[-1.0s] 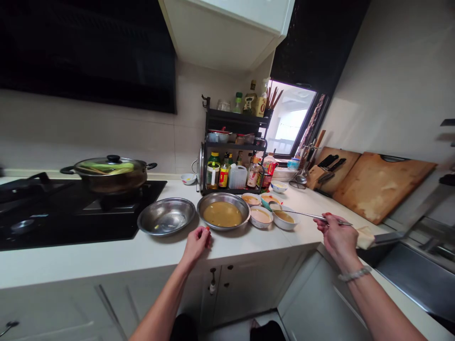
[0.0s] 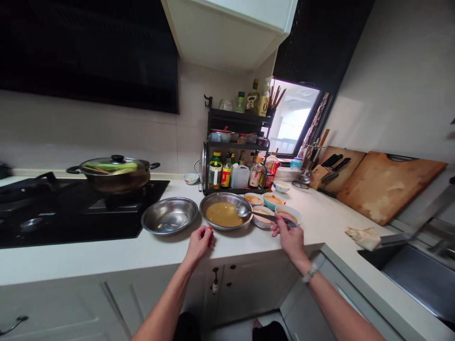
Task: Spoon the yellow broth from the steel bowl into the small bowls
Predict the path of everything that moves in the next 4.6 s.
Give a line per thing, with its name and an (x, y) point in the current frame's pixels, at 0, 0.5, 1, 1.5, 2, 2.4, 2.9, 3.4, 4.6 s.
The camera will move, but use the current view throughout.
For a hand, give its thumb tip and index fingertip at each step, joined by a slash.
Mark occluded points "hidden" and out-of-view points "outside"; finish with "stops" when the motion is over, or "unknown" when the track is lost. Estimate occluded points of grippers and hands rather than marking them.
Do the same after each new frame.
steel ladle with dark handle: (262, 215) (247, 218) (257, 217) (293, 213) (316, 217) (288, 211) (246, 219) (251, 218) (314, 217)
right hand: (278, 216)/(276, 215) (261, 212)/(261, 215) (275, 212)/(277, 214) (315, 211)/(318, 214) (330, 220)/(329, 218) (307, 219)/(303, 216) (257, 215)/(256, 217) (266, 212)/(268, 215) (327, 219)/(326, 218)

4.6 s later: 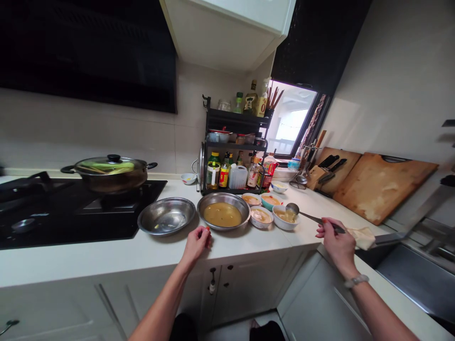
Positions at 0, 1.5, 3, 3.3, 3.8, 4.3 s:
steel ladle with dark handle: (311, 217) (249, 217) (291, 214) (251, 224) (228, 226) (204, 220)
left hand: (211, 227)/(209, 238) (210, 227)/(209, 237) (207, 228)/(207, 231) (224, 237)/(225, 226) (216, 220)/(219, 222) (195, 209)/(198, 213)
right hand: (323, 219)/(322, 218) (265, 212)/(267, 214) (305, 229)/(299, 223) (259, 239)/(250, 238) (242, 234)/(239, 227) (241, 219)/(243, 221)

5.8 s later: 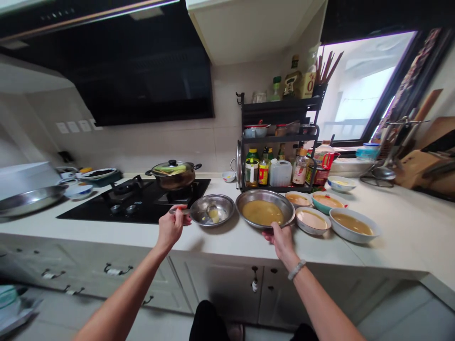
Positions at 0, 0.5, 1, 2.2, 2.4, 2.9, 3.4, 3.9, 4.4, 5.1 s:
steel ladle with dark handle: (195, 211) (214, 205) (246, 209) (207, 199) (198, 209) (209, 198) (246, 210) (239, 209) (203, 202) (220, 201)
left hand: (182, 209)/(187, 208) (200, 211)/(206, 206) (237, 206)/(242, 206) (185, 198)/(192, 195) (184, 207)/(191, 205) (190, 200)/(198, 198) (236, 205)/(242, 205) (221, 202)/(227, 201) (185, 200)/(192, 198) (207, 204)/(213, 201)

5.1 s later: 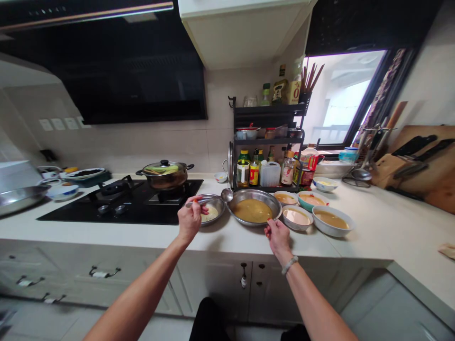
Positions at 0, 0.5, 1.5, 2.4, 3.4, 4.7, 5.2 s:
steel ladle with dark handle: (210, 199) (234, 211) (192, 203) (222, 205) (214, 203) (226, 207) (231, 210)
left hand: (197, 202)/(203, 199) (219, 204)/(226, 204) (171, 202)/(179, 198) (215, 207)/(220, 204) (195, 199)/(202, 197) (219, 209)/(224, 206) (225, 209)/(230, 208)

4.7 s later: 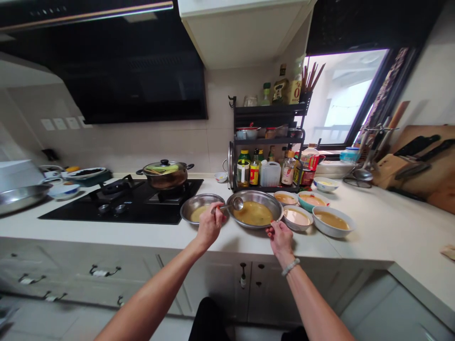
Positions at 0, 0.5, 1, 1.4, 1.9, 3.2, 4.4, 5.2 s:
steel ladle with dark handle: (225, 207) (230, 210) (223, 206) (207, 201) (185, 207) (222, 210) (188, 202) (208, 202)
left hand: (218, 208)/(223, 205) (224, 208)/(229, 207) (206, 201)/(213, 201) (190, 200)/(196, 197) (172, 206)/(178, 204) (203, 205)/(210, 204) (170, 202)/(177, 199) (200, 199)/(206, 199)

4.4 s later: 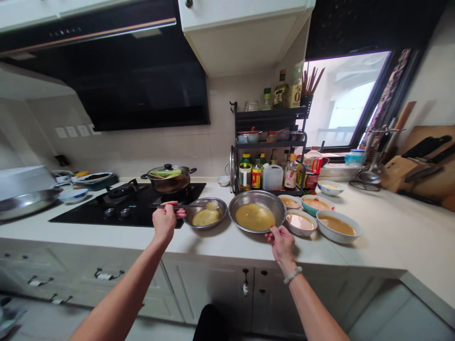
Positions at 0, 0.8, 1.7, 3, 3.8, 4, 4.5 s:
steel ladle with dark handle: (190, 206) (210, 206) (222, 209) (220, 209) (225, 213) (223, 212) (198, 207)
left hand: (172, 205)/(179, 203) (201, 203)/(208, 203) (203, 204)/(209, 202) (211, 210)/(216, 208) (209, 206)/(215, 206) (206, 206)/(212, 205) (176, 206)/(183, 202)

